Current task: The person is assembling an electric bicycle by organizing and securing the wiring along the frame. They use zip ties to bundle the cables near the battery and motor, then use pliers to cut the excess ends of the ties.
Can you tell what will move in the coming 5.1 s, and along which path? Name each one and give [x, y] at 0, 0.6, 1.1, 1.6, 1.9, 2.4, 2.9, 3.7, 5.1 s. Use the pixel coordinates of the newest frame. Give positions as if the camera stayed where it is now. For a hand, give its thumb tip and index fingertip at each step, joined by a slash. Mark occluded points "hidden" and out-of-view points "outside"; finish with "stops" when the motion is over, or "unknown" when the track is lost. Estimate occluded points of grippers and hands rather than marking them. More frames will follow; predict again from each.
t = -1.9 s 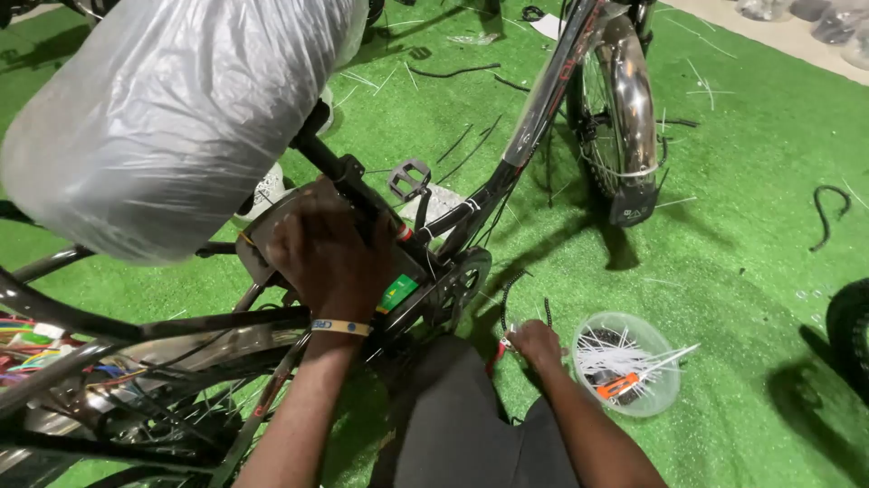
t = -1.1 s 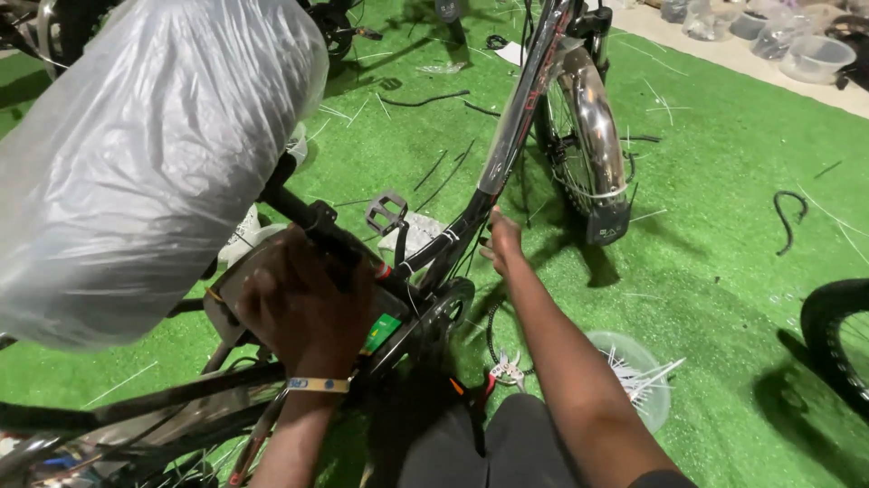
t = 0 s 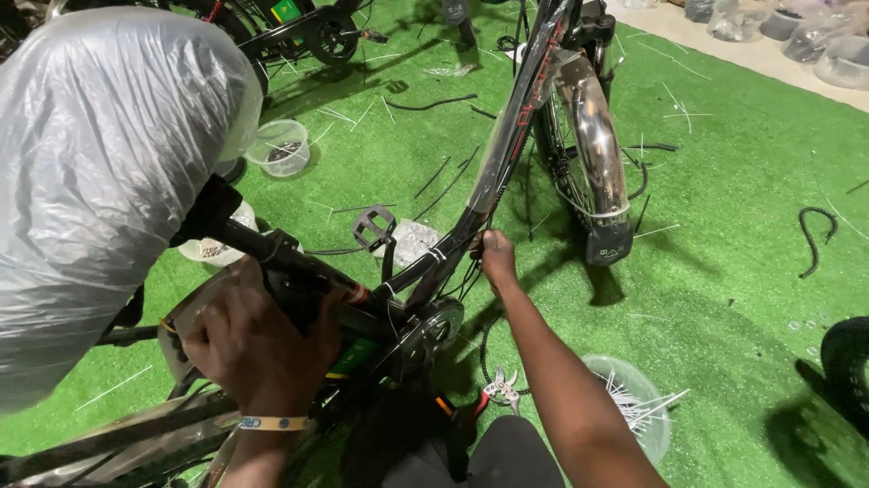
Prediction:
long thin black cable: [482, 251] [482, 261] [476, 274] [476, 277] [478, 285] [497, 294] [481, 306] [472, 318] [463, 367]
left hand: [342, 288]/[247, 269] [350, 299]/[259, 265] [348, 296]/[262, 259] [352, 295]/[265, 260] [350, 294]/[262, 257] [351, 296]/[263, 262] [353, 293]/[265, 259] [348, 293]/[260, 256] [336, 291]/[243, 258]
right hand: [488, 234]/[477, 235] [485, 244]/[481, 255] [479, 258]/[473, 263] [470, 268]/[468, 272] [469, 285]/[466, 284] [480, 307]/[489, 298] [475, 321]/[474, 315] [464, 343]/[459, 331] [456, 385]/[451, 362]

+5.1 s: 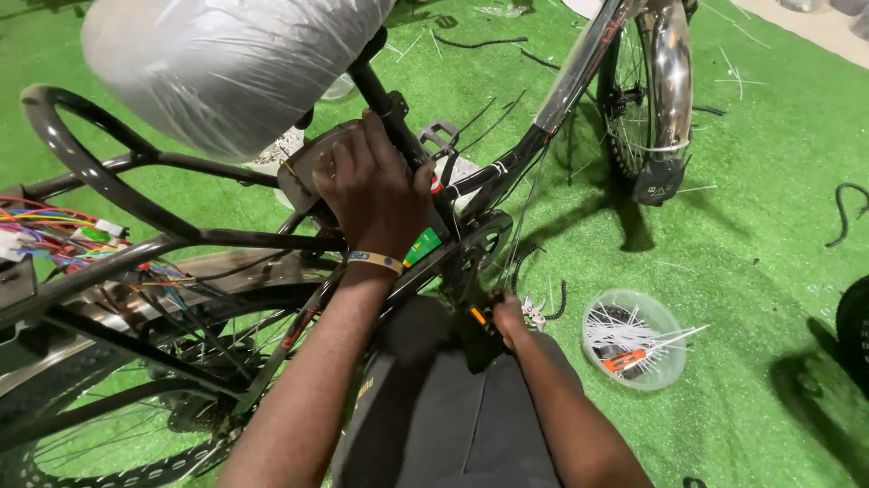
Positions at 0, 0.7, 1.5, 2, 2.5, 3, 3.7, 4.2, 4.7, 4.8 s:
long thin black cable: [506, 290] [515, 302] [474, 291] [485, 287] [428, 268] [347, 319] [347, 317] [346, 316] [359, 309] [360, 305]
left hand: [439, 163]/[367, 114] [428, 159]/[365, 108] [426, 155]/[359, 106] [425, 155]/[358, 105] [430, 175]/[360, 110] [305, 362]/[302, 352] [306, 344]/[304, 349] [294, 345]/[301, 344] [321, 317]/[318, 327] [327, 320]/[322, 331]
right hand: [495, 308]/[490, 289] [508, 302]/[524, 294] [461, 304]/[463, 301] [480, 299]/[479, 295] [421, 268]/[427, 244] [394, 295]/[392, 273] [396, 295]/[389, 275] [394, 297]/[388, 277] stops

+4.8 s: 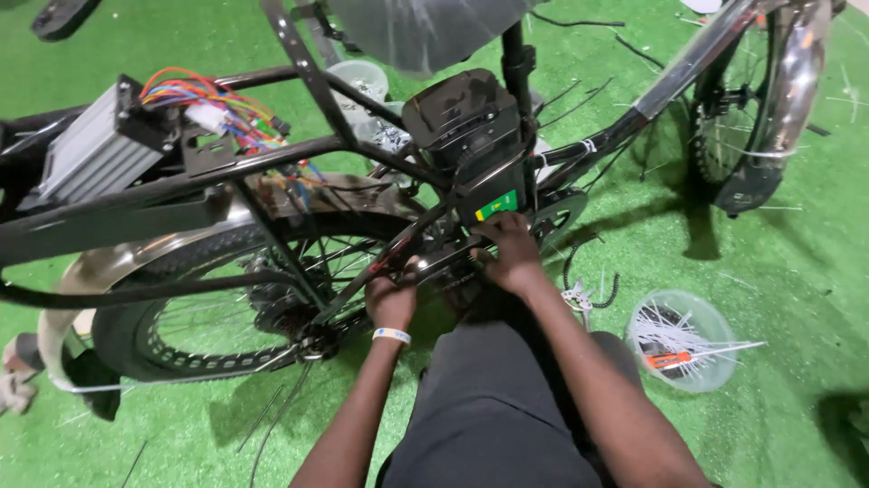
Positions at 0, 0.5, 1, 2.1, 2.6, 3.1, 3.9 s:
long thin black cable: [445, 258] [463, 253] [457, 254] [489, 236] [448, 238] [439, 224] [442, 215]
left hand: [416, 265]/[405, 275] [419, 261]/[417, 267] [403, 266]/[401, 265] [389, 290]/[382, 275] [400, 288]/[389, 275] [416, 242]/[407, 225] [417, 203]/[415, 182]
right hand: [472, 254]/[472, 233] [496, 228]/[501, 214] [504, 229]/[504, 235] [507, 215]/[506, 207] [465, 224]/[466, 213] [459, 222]/[463, 212] [485, 213]/[484, 210]

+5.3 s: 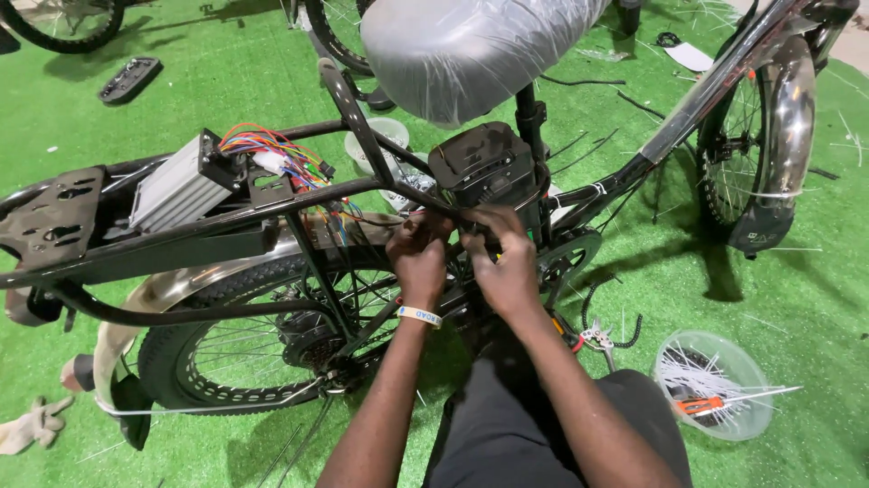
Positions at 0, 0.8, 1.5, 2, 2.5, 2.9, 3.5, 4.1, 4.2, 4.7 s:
long thin black cable: [455, 233] [438, 280] [424, 323] [440, 315] [439, 316] [419, 321] [447, 314] [485, 300] [503, 299] [501, 317]
left hand: [444, 233]/[441, 219] [405, 272]/[415, 261] [406, 345]/[397, 341] [424, 333]/[413, 329] [415, 320]/[408, 322] [412, 328]/[409, 318] [382, 346]/[373, 334] [452, 291]/[443, 260] [443, 296]/[441, 262] [441, 284]/[442, 277]
right hand: [466, 237]/[465, 214] [463, 258]/[464, 224] [465, 281]/[457, 260] [474, 285]/[467, 266] [483, 327]/[475, 314] [439, 332]/[435, 318] [520, 308]/[521, 299] [507, 300]/[507, 292] [512, 311]/[516, 298] [502, 322]/[506, 317]

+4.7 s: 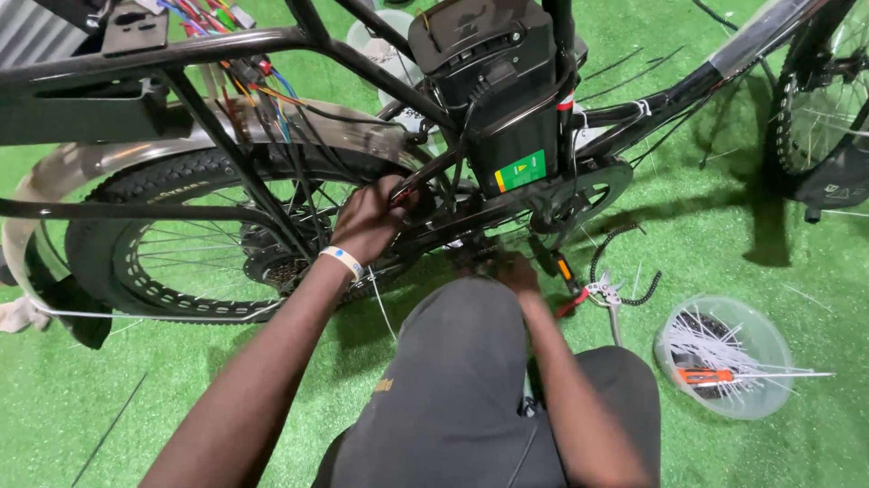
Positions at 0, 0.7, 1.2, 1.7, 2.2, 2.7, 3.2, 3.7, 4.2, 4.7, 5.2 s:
long thin black cable: [492, 262] [482, 251] [469, 248] [480, 241] [476, 255] [498, 293] [501, 270] [422, 251] [362, 242] [367, 223] [357, 206]
left hand: [404, 211]/[408, 203] [399, 204]/[400, 200] [395, 207]/[391, 201] [396, 209]/[390, 202] [396, 204]/[389, 193] [392, 208]/[387, 198] [384, 224]/[379, 212] [351, 223]/[338, 215] [332, 223]/[307, 216] [358, 196]/[314, 193] [342, 172]/[341, 194]
right hand: [491, 268]/[498, 263] [477, 271]/[482, 262] [448, 262]/[457, 253] [472, 233]/[484, 231] [450, 233]/[451, 230] [445, 272]/[449, 264] [497, 277]/[501, 269] [485, 247]/[487, 241] [396, 270]/[392, 247] [379, 240]/[372, 220] [373, 224]/[366, 207]

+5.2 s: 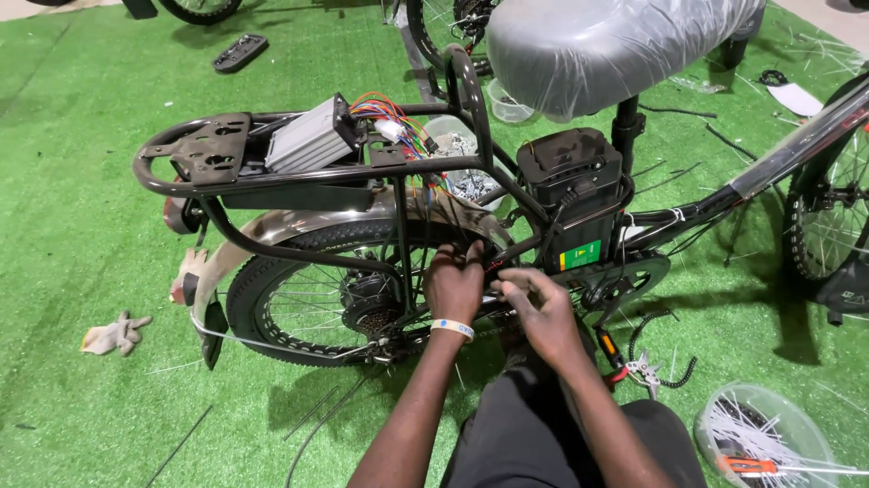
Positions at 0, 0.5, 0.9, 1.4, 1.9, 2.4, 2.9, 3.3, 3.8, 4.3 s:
long thin black cable: [489, 271] [493, 234] [495, 210] [506, 162] [499, 146] [493, 159] [494, 165] [497, 187] [488, 192] [496, 208]
multicolored wire bundle with connectors: [398, 131] [412, 128] [412, 123] [413, 117] [416, 119] [408, 117] [404, 134] [417, 135] stops
left hand: [480, 246]/[469, 261] [487, 238]/[486, 237] [491, 191]/[494, 184] [480, 157]/[477, 141] [475, 160]/[480, 138] [510, 204]/[498, 220] [461, 178]/[460, 184] [479, 180]/[482, 183] [485, 194]/[485, 198] [503, 219]/[502, 216]
right hand: [506, 286]/[500, 273] [505, 240]/[501, 217] [500, 249]/[511, 211] [527, 174]/[539, 151] [507, 158]/[515, 177] [497, 152]/[486, 151] [503, 162]/[509, 146] [509, 161]/[497, 180] [491, 191]/[501, 219] [493, 189]/[509, 221]

